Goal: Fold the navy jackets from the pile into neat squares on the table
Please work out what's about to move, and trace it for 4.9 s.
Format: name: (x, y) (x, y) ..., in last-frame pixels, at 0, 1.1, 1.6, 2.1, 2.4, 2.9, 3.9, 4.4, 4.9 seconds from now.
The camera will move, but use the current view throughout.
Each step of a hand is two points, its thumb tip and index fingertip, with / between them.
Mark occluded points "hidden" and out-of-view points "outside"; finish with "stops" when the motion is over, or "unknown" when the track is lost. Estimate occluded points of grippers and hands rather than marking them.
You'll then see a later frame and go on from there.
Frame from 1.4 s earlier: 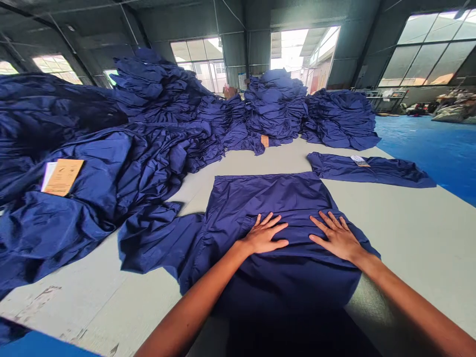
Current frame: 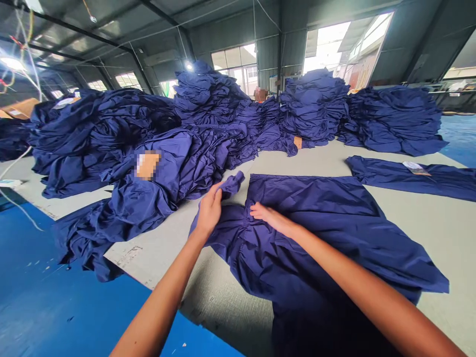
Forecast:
navy hooded jacket: (316, 253) (315, 249) (316, 252) (319, 253) (316, 251) (315, 248) stops
left hand: (220, 190)/(226, 183) (239, 240)/(251, 230) (240, 241)/(243, 235) (235, 253)/(236, 250) (219, 256)/(225, 249) (216, 250)/(218, 249) (217, 243)/(227, 237) (252, 221)/(252, 210) (260, 219)/(260, 207)
right hand: (257, 202)/(248, 208) (364, 215)/(371, 226) (309, 202)/(307, 200) (243, 205)/(255, 208) (246, 206)/(251, 207) (242, 203)/(245, 203) (252, 197)/(253, 201) (300, 205)/(309, 212) (329, 197)/(335, 200)

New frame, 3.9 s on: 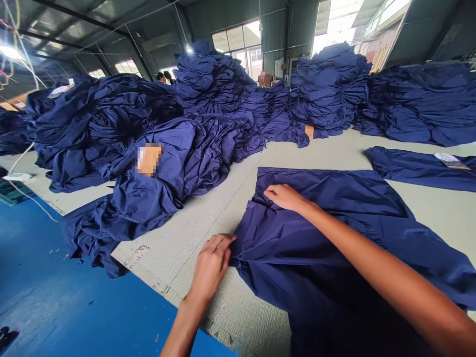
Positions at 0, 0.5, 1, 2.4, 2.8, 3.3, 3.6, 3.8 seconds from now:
navy hooded jacket: (335, 254) (337, 254) (337, 253) (323, 248) (334, 251) (327, 244) stops
left hand: (229, 247)/(238, 240) (264, 220)/(263, 208) (274, 219)/(274, 205) (272, 216)/(268, 204) (235, 225)/(229, 228) (231, 243)/(228, 246) (239, 219)/(235, 215) (265, 221)/(266, 208)
right hand: (265, 194)/(266, 199) (319, 204)/(328, 212) (358, 197)/(363, 199) (348, 244)/(341, 223) (309, 210)/(298, 203) (257, 199)/(256, 192) (268, 188)/(265, 181) (308, 201)/(302, 193)

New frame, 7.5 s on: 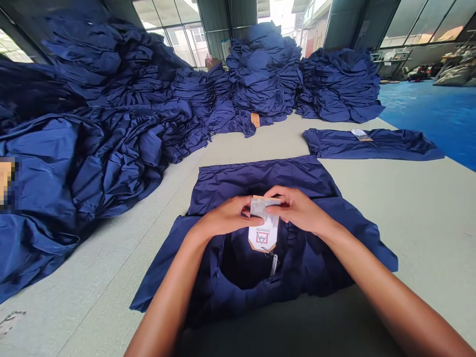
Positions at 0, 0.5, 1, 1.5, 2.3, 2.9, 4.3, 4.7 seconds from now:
bunch of paper hang tags: (263, 224) (263, 218) (262, 213) (265, 214) (268, 213) (274, 214) hidden (276, 292)
left hand: (263, 222)/(267, 215) (262, 221)/(265, 221) (263, 218)/(263, 218) (267, 217)/(272, 212) (269, 218)/(276, 206) (276, 219)/(283, 200) (268, 257)/(273, 250) (243, 234)/(252, 225)
right hand: (265, 210)/(264, 206) (275, 227)/(270, 206) (269, 251)/(278, 259) (268, 222)/(275, 227) (273, 244)/(279, 256) (287, 215)/(287, 205) unknown

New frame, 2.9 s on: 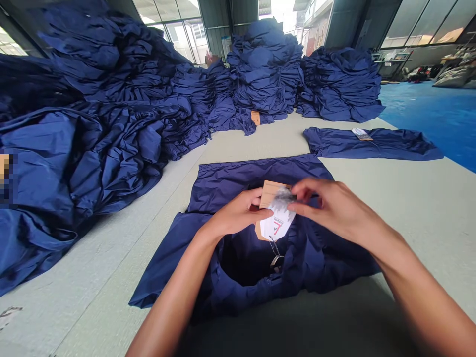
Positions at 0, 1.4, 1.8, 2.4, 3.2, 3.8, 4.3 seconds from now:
navy hooded jacket: (264, 238) (260, 231) (259, 232) (261, 228) (263, 228) (263, 231) (264, 217)
bunch of paper hang tags: (275, 211) hidden (277, 288) stops
left hand: (277, 215)/(285, 197) (269, 254)/(274, 247) (243, 230)/(253, 222) (215, 212)/(210, 210) (200, 203)/(209, 200) (208, 245)/(222, 233) (214, 224)/(212, 223)

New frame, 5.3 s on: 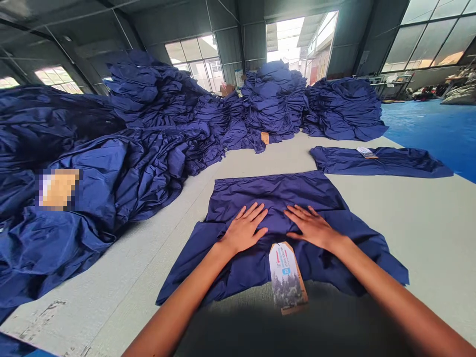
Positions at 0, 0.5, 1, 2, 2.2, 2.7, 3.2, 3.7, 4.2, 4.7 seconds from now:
navy hooded jacket: (275, 234) (276, 235) (273, 234) (275, 235) (274, 239) (275, 244) (277, 244) (274, 242) (275, 243) (272, 239)
left hand: (266, 230)/(268, 213) (265, 229)/(269, 216) (267, 232)/(271, 217) (234, 281)/(230, 286) (232, 292)/(225, 307) (234, 241)/(234, 234) (234, 245)/(236, 238) (267, 246)/(270, 225) (276, 248)/(278, 226) (264, 220)/(265, 206)
right hand: (287, 232)/(282, 212) (286, 224)/(280, 208) (285, 230)/(281, 213) (335, 274)/(343, 292) (338, 286)/(344, 298) (329, 238)/(332, 236) (316, 229)/(318, 220) (292, 254)/(289, 221) (283, 250)/(279, 224) (291, 227)/(283, 212)

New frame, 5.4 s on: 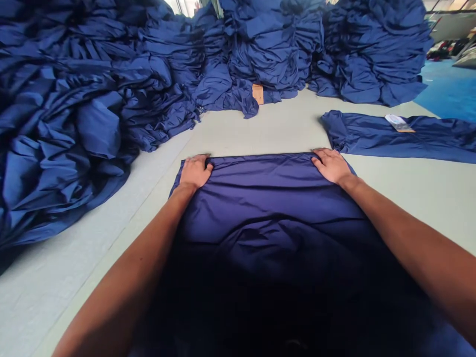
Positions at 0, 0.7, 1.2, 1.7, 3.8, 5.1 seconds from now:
navy hooded jacket: (268, 253) (269, 252) (273, 259) outside (282, 328) (283, 335)
left hand: (210, 164)/(208, 156) (202, 163)/(199, 160) (199, 167)/(200, 162) (32, 296)/(52, 253) (100, 323)/(101, 344) outside
right hand: (313, 159)/(312, 151) (312, 159)/(319, 158) (321, 162)/(322, 161) outside (452, 273)/(475, 299) (471, 304)/(461, 306)

